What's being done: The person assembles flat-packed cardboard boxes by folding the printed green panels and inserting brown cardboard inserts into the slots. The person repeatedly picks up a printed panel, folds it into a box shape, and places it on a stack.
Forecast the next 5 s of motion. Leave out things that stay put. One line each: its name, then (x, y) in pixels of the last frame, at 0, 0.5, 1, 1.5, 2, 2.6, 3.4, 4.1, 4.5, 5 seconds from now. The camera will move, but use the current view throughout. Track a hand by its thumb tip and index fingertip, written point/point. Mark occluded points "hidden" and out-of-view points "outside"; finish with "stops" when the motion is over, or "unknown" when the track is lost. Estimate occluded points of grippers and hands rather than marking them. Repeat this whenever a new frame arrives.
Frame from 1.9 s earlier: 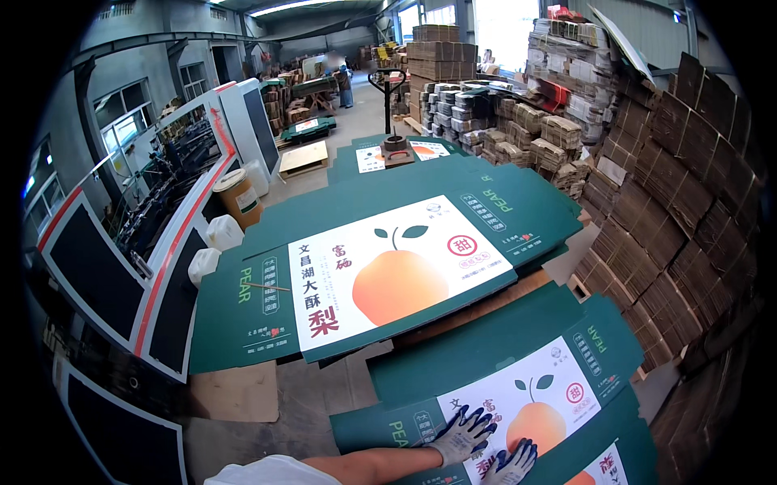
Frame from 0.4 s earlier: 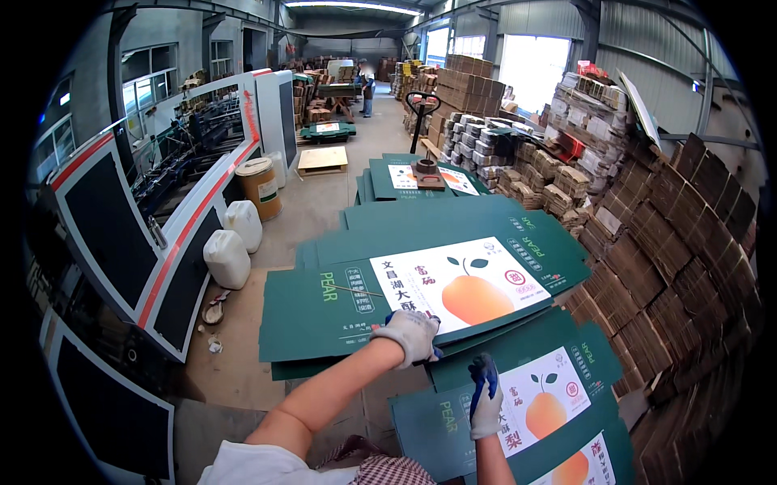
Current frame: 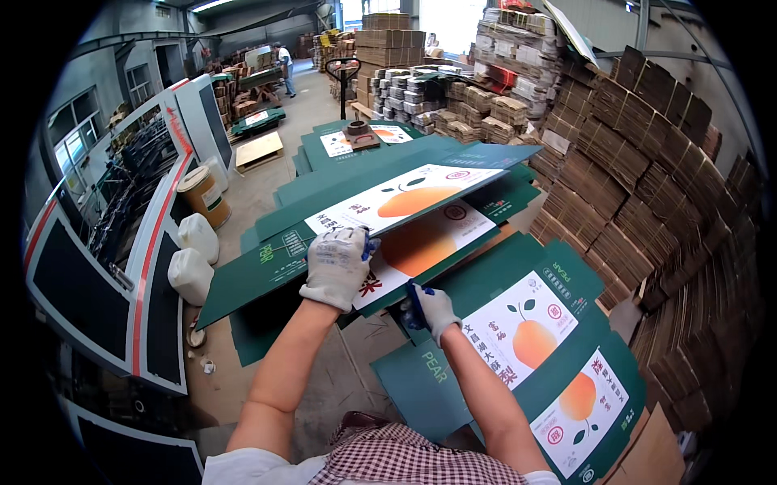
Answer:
green pear-printed box panel with PEAR lettering: (395, 200) (403, 230) (398, 243) (395, 251) (399, 245) (387, 249) (417, 249) (569, 342) (543, 325) (544, 298)
left hand: (371, 249)/(360, 239) (357, 300)/(341, 284) (310, 363)/(288, 330) (238, 329)/(223, 318) (267, 336)/(239, 310) (293, 370)/(276, 332) (358, 404)/(349, 377) (432, 402)/(436, 387) (423, 364)/(426, 358) (427, 335)/(426, 327)
right hand: (412, 280)/(405, 297) (435, 271)/(423, 275) (428, 279)/(423, 286) (424, 312)/(430, 294) (426, 310)/(432, 297) (432, 307)/(439, 295) (454, 295)/(458, 288) (570, 374)/(567, 370) (541, 381)/(551, 377) (550, 375)/(557, 376)

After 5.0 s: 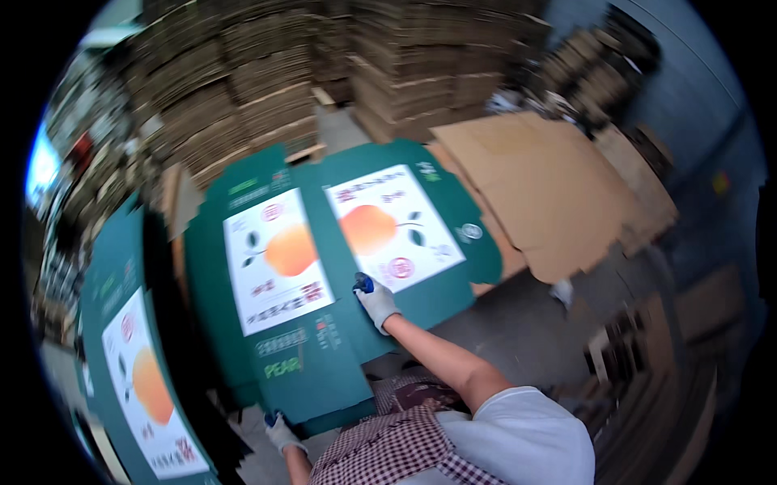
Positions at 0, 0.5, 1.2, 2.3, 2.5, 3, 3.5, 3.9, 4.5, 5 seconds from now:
green pear-printed box panel with PEAR lettering: (270, 257) (297, 235) (280, 293) (280, 293) (280, 293) (280, 293) (280, 293) (252, 259) (261, 239) (259, 228)
green pear-printed panel with rounded flap and brown back: (540, 194) (562, 189) (575, 187) (459, 222) (433, 253) (425, 260) (419, 245) (375, 228) (366, 217) (357, 212)
left hand: (278, 410)/(270, 406) (309, 372)/(289, 368) (412, 319)/(400, 307) (283, 337)/(331, 269) (340, 359)/(345, 336) (479, 356)/(466, 345) (435, 353)/(424, 331) (341, 287)/(330, 264) (327, 268)/(316, 253) (302, 221)/(295, 208)
right hand: (358, 289)/(365, 277) (562, 270)/(562, 277) (600, 255)/(599, 249) (587, 188)/(586, 183) (557, 190)/(557, 183) (499, 305)/(481, 300) (433, 348)/(420, 337) (396, 334)/(396, 311) (382, 327)/(388, 309) (371, 317)/(379, 305)

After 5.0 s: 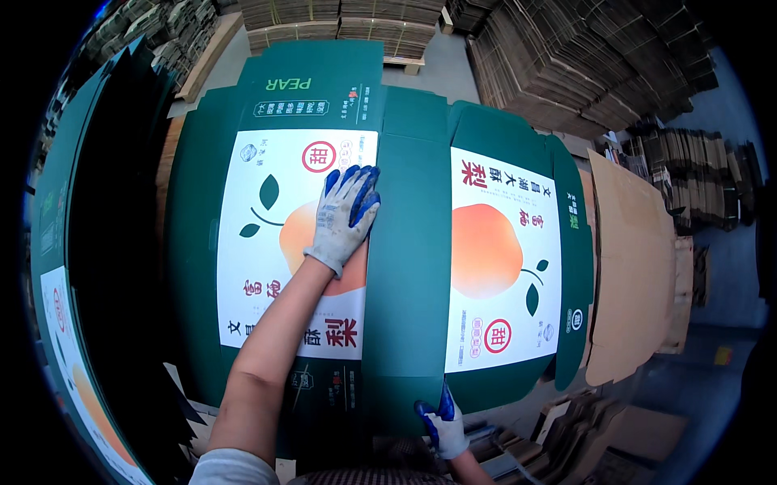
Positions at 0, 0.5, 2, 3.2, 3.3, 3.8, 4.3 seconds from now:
green pear-printed box panel with PEAR lettering: (285, 236) (286, 215) (287, 235) (286, 271) (286, 274) (287, 261) (290, 246)
left hand: (377, 207)/(373, 172) (383, 208)/(381, 171) (385, 215)/(383, 185) unknown
right hand: (424, 410)/(435, 381) (420, 395)/(434, 368) (422, 396)/(434, 370) (421, 399)/(434, 375) (422, 399)/(435, 375) (439, 414)/(452, 396) (369, 342)/(384, 306)

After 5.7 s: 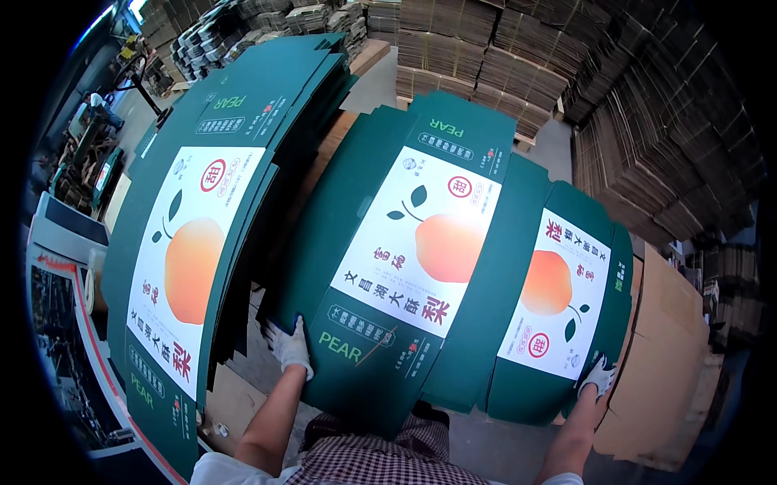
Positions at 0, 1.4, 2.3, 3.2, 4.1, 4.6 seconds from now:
green pear-printed box panel with PEAR lettering: (413, 236) (367, 262) (355, 455) (355, 455) hidden hidden
green pear-printed box panel with PEAR lettering: (176, 255) (176, 255) (197, 347) (428, 348) (445, 234) (467, 248)
left hand: (297, 319)/(263, 319) (294, 376)/(286, 373) outside/(233, 479) (440, 480)/(440, 459) (486, 407)/(480, 381) (518, 432)/(514, 409)
right hand: (603, 355)/(615, 365) (443, 302)/(455, 267) (330, 429)/(320, 398) (486, 385)/(474, 371) (623, 432)/(617, 438) (626, 434)/(623, 436)

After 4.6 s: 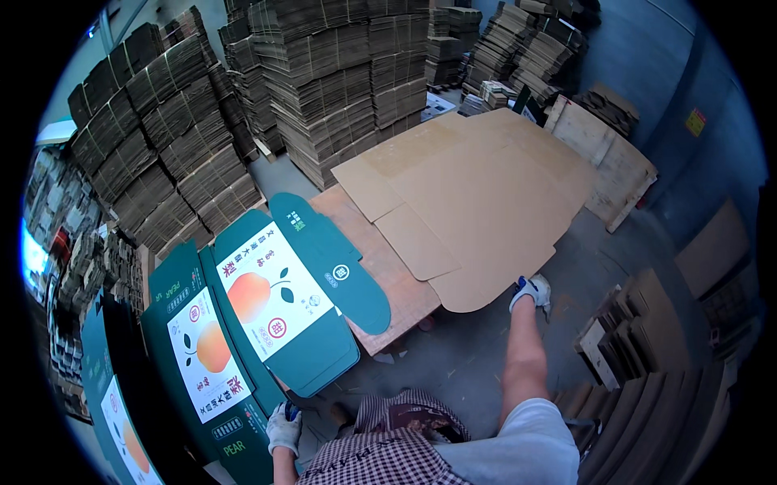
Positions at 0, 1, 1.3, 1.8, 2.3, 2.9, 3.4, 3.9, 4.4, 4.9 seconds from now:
green pear-printed box panel with PEAR lettering: (202, 349) (201, 382) (201, 382) (201, 382) (201, 382) (201, 382) (195, 357) (188, 346) stops
green pear-printed panel with rounded flap and brown back: (474, 204) (422, 150) (233, 160) (238, 385) (231, 403) (216, 347) (235, 311) (244, 302) (255, 299) (263, 297)
left hand: (300, 414)/(284, 403) (291, 395)/(287, 384) (175, 395)/(199, 362) (189, 463)/(173, 441) (281, 468)/(257, 439) (251, 443)/(239, 422) (221, 343)/(213, 327) (203, 321)/(196, 311) (203, 308)/(197, 298) (205, 308)/(199, 298)
right hand: (518, 275)/(522, 278) (485, 289)/(478, 258) (467, 283)/(462, 253) (387, 248)/(378, 228) (381, 339)/(372, 331) (300, 426)/(288, 409) (268, 399)/(272, 391) (264, 394)/(271, 385) (268, 395)/(277, 385) (272, 392)/(280, 383)

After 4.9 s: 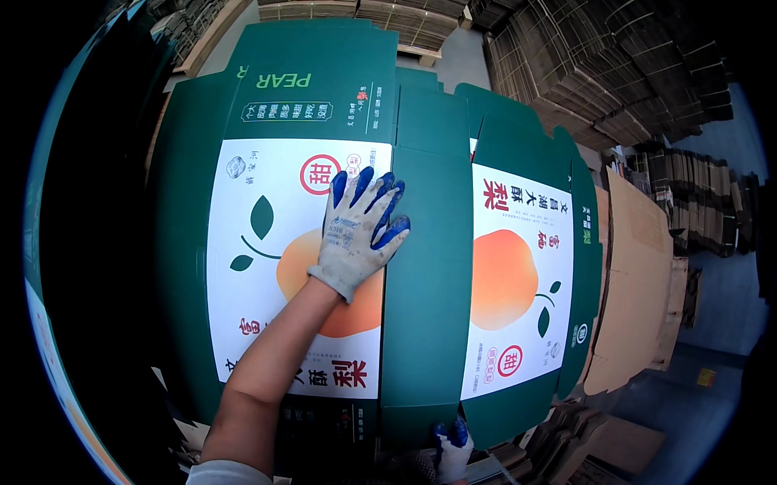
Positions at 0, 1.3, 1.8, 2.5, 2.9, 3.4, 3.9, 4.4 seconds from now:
green pear-printed box panel with PEAR lettering: (285, 264) (285, 280) (284, 294) (285, 297) (285, 279) (283, 291) (276, 287) (276, 287)
green pear-printed panel with rounded flap and brown back: (507, 279) (505, 289) (495, 302) (489, 299) (488, 289) (501, 301) (509, 316) (509, 316)
left hand: (402, 229)/(396, 186) (400, 241)/(397, 205) (391, 255)/(383, 219) (423, 262)/(422, 227) (388, 247)/(385, 214) (388, 417)/(382, 391) (387, 418)/(383, 396) (385, 422)/(382, 397)
right hand: (437, 430)/(446, 414) (439, 439)/(450, 421) (430, 446)/(443, 425) (427, 435)/(439, 416) (423, 425)/(436, 407) (426, 432)/(442, 415) (377, 351)/(379, 315) (354, 208)/(374, 168)

